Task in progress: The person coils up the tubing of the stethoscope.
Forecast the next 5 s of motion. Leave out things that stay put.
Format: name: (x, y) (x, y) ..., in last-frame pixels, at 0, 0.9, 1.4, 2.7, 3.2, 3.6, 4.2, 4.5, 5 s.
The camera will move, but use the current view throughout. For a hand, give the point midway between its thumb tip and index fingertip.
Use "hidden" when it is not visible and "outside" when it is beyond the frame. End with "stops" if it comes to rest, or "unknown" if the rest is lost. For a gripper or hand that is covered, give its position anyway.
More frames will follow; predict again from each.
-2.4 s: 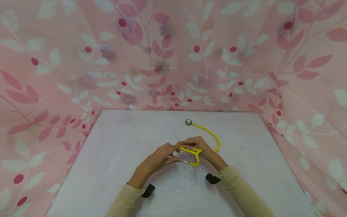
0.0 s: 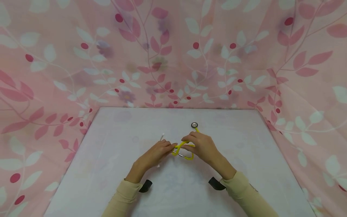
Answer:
left hand: (173, 151) (177, 148) (175, 144) (172, 144) (176, 149) (179, 151) (177, 149) (176, 147) (175, 143)
right hand: (181, 146) (183, 141) (177, 146) (183, 157) (184, 145) (186, 140) (185, 139) (183, 144) (182, 147)

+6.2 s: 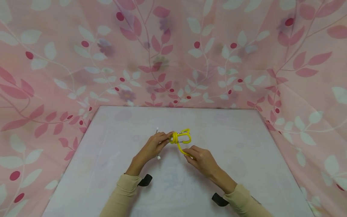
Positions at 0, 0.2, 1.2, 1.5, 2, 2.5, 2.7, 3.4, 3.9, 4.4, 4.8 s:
yellow stethoscope: (177, 137) (177, 138) (179, 147) (181, 150) (184, 152) (185, 152) (185, 152) (184, 144) (180, 138) stops
left hand: (170, 139) (170, 139) (174, 147) (175, 150) (177, 152) (178, 152) (178, 152) (177, 145) (173, 139) stops
right hand: (183, 156) (183, 156) (184, 152) (185, 149) (188, 142) (189, 141) (189, 141) (184, 147) (181, 148) (183, 150) (180, 156)

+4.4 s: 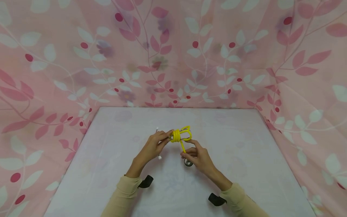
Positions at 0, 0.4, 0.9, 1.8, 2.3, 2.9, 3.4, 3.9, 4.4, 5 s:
right hand: (183, 150) (180, 156) (180, 155) (184, 149) (183, 148) (185, 146) (184, 144) (184, 144) (185, 142) (191, 136)

